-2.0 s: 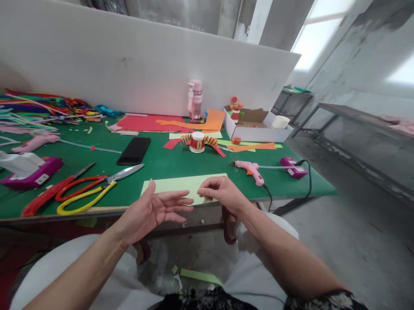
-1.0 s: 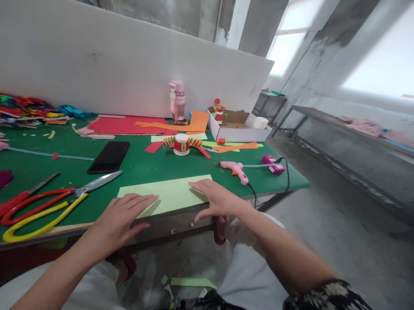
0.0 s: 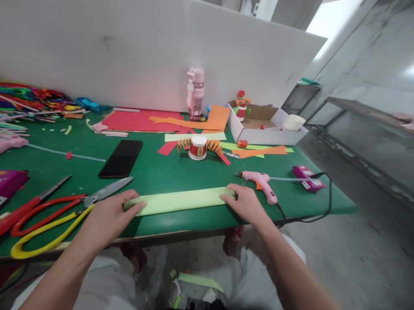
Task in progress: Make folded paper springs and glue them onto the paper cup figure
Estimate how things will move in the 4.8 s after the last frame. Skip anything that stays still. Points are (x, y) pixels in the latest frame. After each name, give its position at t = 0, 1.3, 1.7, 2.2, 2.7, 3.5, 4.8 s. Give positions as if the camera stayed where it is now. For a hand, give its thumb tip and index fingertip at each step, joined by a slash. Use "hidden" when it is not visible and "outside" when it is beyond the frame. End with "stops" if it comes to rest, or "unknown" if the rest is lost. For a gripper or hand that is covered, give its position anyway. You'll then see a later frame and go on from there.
left hand: (143, 201)/(137, 206) (142, 199)/(139, 203) (141, 198)/(137, 205) (141, 199)/(137, 205) (141, 198)/(133, 208) (140, 203)/(147, 187) unknown
right hand: (222, 195)/(226, 199) (224, 192)/(226, 195) (224, 191)/(226, 195) (224, 191)/(227, 195) (224, 191)/(227, 195) (225, 194)/(227, 188) (227, 195)/(228, 188)

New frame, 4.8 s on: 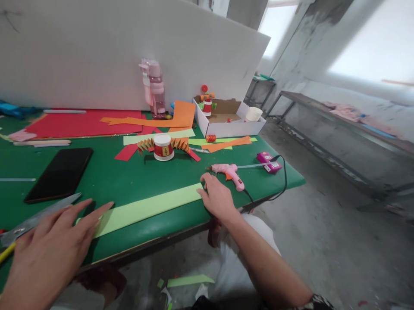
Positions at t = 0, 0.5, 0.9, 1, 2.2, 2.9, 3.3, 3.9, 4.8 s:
light green paper strip: (153, 207) (157, 193) (156, 204) (156, 204) (149, 204) (139, 209) (147, 210) (153, 205) (147, 202)
right hand: (199, 189)/(199, 183) (128, 251)/(114, 225) (86, 293)/(109, 221) (99, 290)/(115, 221) (184, 229)/(172, 204) (180, 233)/(170, 202) (170, 247)/(161, 204) (139, 236)/(132, 214) (188, 188)/(191, 193)

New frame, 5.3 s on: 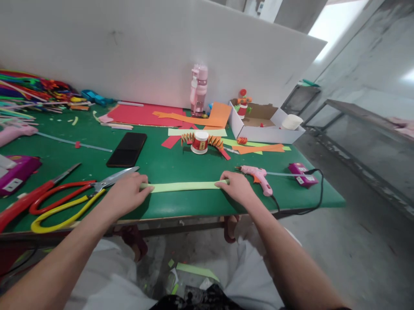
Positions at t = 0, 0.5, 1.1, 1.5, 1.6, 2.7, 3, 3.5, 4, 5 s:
left hand: (152, 185)/(144, 190) (147, 186)/(155, 179) (149, 191)/(174, 186) (157, 195)/(169, 192) (159, 193)/(170, 191) (163, 194)/(172, 187) (174, 201)/(177, 191) (174, 201)/(179, 192) (173, 203)/(178, 192) (198, 211)/(185, 182)
right hand: (217, 183)/(221, 184) (221, 181)/(219, 178) (172, 219)/(174, 188) (172, 219)/(175, 188) (173, 220)/(176, 188) (171, 222)/(176, 187) (170, 226)/(175, 187) (181, 224)/(188, 186) (194, 217)/(198, 186) (189, 214)/(185, 184)

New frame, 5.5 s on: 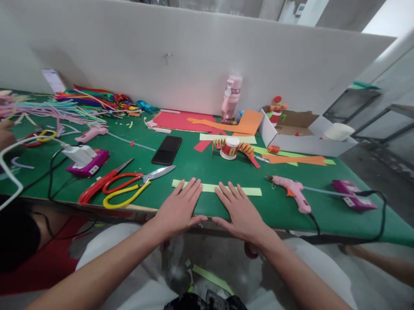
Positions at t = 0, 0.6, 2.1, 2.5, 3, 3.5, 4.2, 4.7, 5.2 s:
light green paper strip: (216, 189) (214, 189) (216, 216) (221, 220) (222, 222) (222, 221) (224, 223) (215, 209) (197, 182)
left hand: (207, 217)/(202, 186) (184, 204)/(184, 182) (216, 174)/(201, 183) (214, 170)/(204, 178) (217, 179)/(209, 183) (216, 172)/(205, 174) (211, 162)/(203, 169) (203, 166)/(192, 169) (168, 147)/(158, 151)
right hand: (211, 218)/(214, 189) (209, 220)/(214, 189) (205, 183)/(200, 186) (205, 182)/(202, 187) (207, 179)/(203, 184) (206, 181)/(203, 185) (204, 184)/(201, 188) (197, 188)/(199, 195) (205, 201)/(210, 205)

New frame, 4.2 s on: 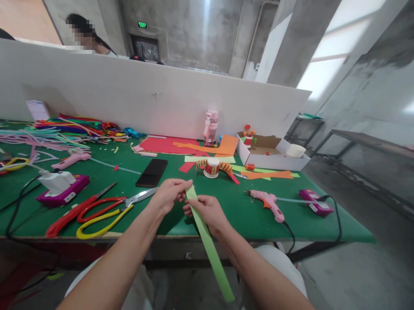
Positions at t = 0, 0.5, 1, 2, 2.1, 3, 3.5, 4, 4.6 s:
light green paper strip: (206, 237) (198, 223) (179, 199) (205, 207) (205, 206) (202, 209) stops
left hand: (192, 178)/(186, 186) (185, 183)/(175, 187) (153, 167)/(143, 172) (162, 216)/(174, 204) (162, 232)/(181, 211) (161, 239)/(182, 217) (153, 236)/(173, 218) stops
right hand: (186, 199)/(184, 205) (180, 204)/(182, 212) (188, 216)/(193, 221) (177, 250)/(182, 213) (177, 253)/(183, 213) (215, 225)/(212, 207) (221, 228)/(221, 211) (173, 258)/(180, 217) (223, 223)/(232, 200)

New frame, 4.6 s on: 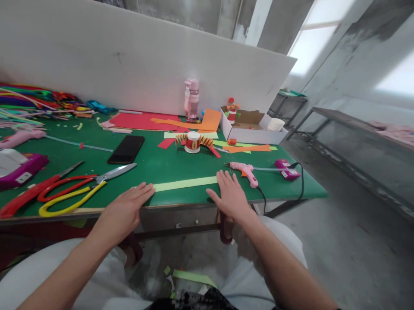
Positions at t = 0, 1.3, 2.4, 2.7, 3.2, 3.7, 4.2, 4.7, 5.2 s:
light green paper strip: (183, 183) (179, 183) (174, 182) (173, 183) (177, 182) (175, 182) (181, 162) (186, 155) (186, 155)
left hand: (134, 208)/(154, 190) (157, 211)/(152, 186) (154, 207)/(154, 184) (137, 209)/(140, 187) (137, 205)/(141, 189) (133, 194)/(140, 188) (156, 166)/(156, 171) (171, 130)/(166, 132) (188, 130)/(192, 127)

